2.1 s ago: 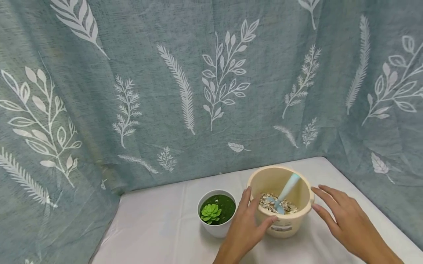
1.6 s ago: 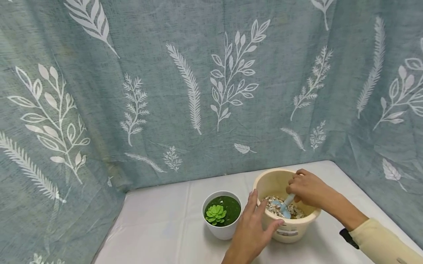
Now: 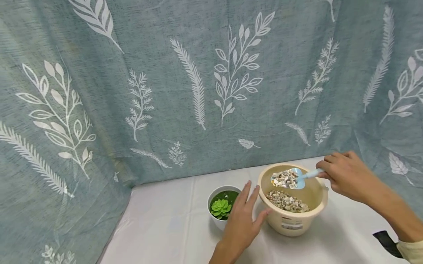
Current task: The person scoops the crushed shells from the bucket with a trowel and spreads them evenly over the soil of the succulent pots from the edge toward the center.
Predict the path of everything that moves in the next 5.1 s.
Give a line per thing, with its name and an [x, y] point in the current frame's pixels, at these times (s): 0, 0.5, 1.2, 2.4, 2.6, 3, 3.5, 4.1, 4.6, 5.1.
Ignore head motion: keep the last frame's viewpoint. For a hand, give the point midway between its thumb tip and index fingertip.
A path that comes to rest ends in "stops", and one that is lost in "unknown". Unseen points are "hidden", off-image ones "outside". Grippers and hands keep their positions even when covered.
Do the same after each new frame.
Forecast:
light blue trowel: [299, 179] [267, 179] [244, 186] [242, 191] [246, 188] [267, 179] [301, 181] [303, 198] [297, 208] [290, 203]
left hand: [253, 194] [213, 202] [211, 203] [211, 203] [211, 204] [212, 202] [263, 202] [268, 207] stops
right hand: [306, 172] [272, 173] [247, 178] [244, 183] [248, 181] [274, 173] [304, 172] [293, 185] [292, 197] [288, 194]

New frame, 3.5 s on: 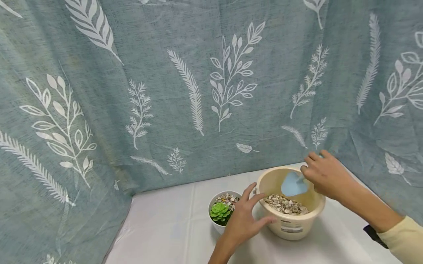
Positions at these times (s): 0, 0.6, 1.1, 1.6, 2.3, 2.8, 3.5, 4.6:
light blue trowel: [298, 182] [301, 200] [295, 209] [288, 204] [295, 189] [293, 181] [255, 188] [258, 187]
left hand: [261, 204] [266, 209] [267, 208] [266, 208] [265, 206] [264, 205] [216, 208] [215, 208]
right hand: [300, 173] [291, 186] [290, 198] [286, 195] [298, 183] [298, 175] [257, 181] [262, 182]

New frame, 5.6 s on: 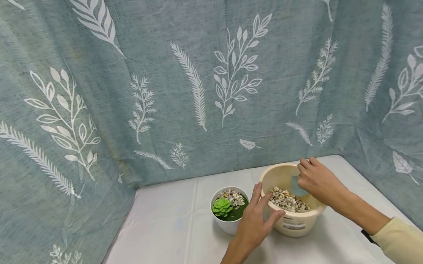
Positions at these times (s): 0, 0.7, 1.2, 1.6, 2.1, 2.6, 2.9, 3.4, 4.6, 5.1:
light blue trowel: [299, 186] [300, 198] [296, 201] [289, 196] [290, 194] [296, 189] [303, 184] [291, 184] [251, 192] [250, 191]
left hand: [267, 199] [269, 202] [269, 202] [270, 201] [268, 201] [269, 202] [268, 202] [251, 197] [215, 204] [214, 205]
right hand: [297, 179] [296, 187] [299, 188] [294, 189] [291, 187] [301, 182] [311, 178] [301, 176] [254, 185] [253, 184]

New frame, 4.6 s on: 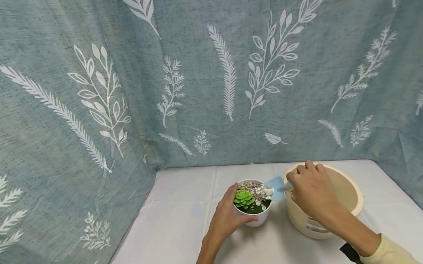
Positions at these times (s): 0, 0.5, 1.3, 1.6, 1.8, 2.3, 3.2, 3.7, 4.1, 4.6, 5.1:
light blue trowel: [280, 188] [279, 188] [303, 175] [336, 181] [345, 186] [333, 199] [322, 204] [320, 200] [329, 196] [336, 196] [330, 188]
left hand: [238, 197] [237, 197] [240, 197] [253, 189] [279, 188] [298, 200] [299, 200] [300, 201] [299, 200] [295, 199] [246, 189]
right hand: [283, 182] [283, 181] [320, 173] [348, 178] [347, 180] [326, 186] [320, 191] [321, 189] [332, 186] [340, 185] [340, 179]

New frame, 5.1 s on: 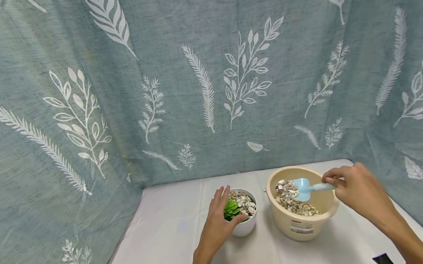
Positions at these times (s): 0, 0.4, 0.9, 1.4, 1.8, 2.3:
light blue trowel: [306, 188] [273, 200] [262, 208] [254, 208] [257, 202] [258, 188]
left hand: [229, 198] [222, 205] [221, 206] unknown
right hand: [314, 179] [278, 188] [264, 196] [255, 192] [258, 188] [258, 180]

